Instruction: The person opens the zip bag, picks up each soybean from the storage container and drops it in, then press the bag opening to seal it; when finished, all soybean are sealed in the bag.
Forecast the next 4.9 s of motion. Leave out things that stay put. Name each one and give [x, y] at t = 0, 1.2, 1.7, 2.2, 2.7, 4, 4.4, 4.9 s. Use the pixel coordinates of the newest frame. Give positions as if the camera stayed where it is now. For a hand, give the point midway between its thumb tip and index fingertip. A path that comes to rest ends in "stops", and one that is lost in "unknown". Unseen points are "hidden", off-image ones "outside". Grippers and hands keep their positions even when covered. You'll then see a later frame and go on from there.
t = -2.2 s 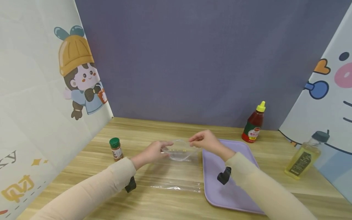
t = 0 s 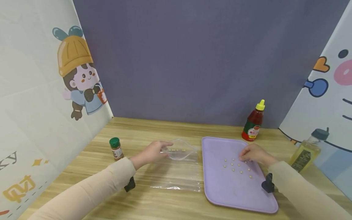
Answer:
soybean: [240, 158] [216, 145] [197, 142] [188, 144] hidden hidden hidden hidden
right hand: [243, 159] [219, 144] [199, 144] [191, 145] [209, 143] [249, 161] [249, 164] [248, 159]

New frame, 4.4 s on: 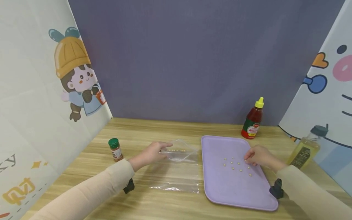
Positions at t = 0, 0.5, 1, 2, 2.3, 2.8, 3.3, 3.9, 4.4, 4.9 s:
soybean: [245, 160] [244, 154] [231, 144] [186, 143] hidden hidden hidden hidden hidden hidden
soybean: [225, 159] [225, 159] [225, 159] [225, 159] [225, 159] [225, 159] [225, 159] [225, 159] [224, 157] [219, 146]
right hand: [249, 162] [247, 157] [233, 146] [187, 145] [189, 142] [210, 144] [226, 151] [227, 160] [226, 158] [220, 146]

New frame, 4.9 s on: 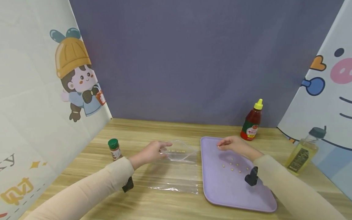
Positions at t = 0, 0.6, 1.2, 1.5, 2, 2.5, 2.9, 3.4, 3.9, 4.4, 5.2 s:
soybean: [218, 147] [194, 141] [186, 141] hidden hidden hidden hidden hidden hidden hidden hidden
soybean: [232, 159] [232, 159] [232, 159] [232, 159] [232, 159] [232, 159] [232, 159] [232, 156] [222, 145] [197, 141] [190, 142]
right hand: [220, 147] [196, 141] [188, 143] [197, 142] [218, 144] [234, 155] [235, 160] [235, 156] [223, 146] [199, 142] [191, 143]

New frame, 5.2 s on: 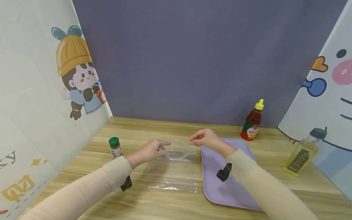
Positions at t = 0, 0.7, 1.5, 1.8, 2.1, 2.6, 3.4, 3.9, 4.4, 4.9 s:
soybean: [224, 165] [224, 165] [224, 165] [223, 165] [221, 160] [207, 147] [184, 144] hidden hidden hidden
right hand: [192, 143] [219, 148] [226, 167] [225, 167] [223, 161] [208, 149] [186, 145] [196, 143] [216, 150] [233, 162]

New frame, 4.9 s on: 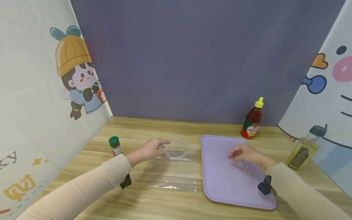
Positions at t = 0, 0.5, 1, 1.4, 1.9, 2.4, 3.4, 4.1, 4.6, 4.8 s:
soybean: [231, 161] [231, 161] [230, 160] [230, 154] [218, 147] [201, 142] hidden hidden hidden hidden
right hand: [232, 160] [233, 163] [232, 162] [232, 156] [221, 149] [202, 144] [195, 140] [228, 149] [241, 161] [240, 163]

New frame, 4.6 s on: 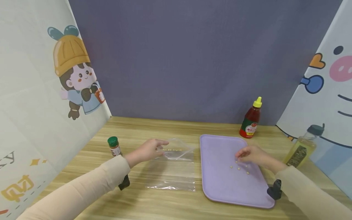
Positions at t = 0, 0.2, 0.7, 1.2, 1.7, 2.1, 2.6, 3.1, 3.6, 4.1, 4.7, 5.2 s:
soybean: [237, 161] [237, 161] [236, 161] [233, 151] [214, 144] [193, 141] [180, 141] hidden hidden hidden hidden hidden
right hand: [239, 160] [239, 163] [239, 162] [235, 153] [216, 144] [195, 142] [183, 143] [203, 143] [223, 146] [239, 155] [250, 166] [248, 169]

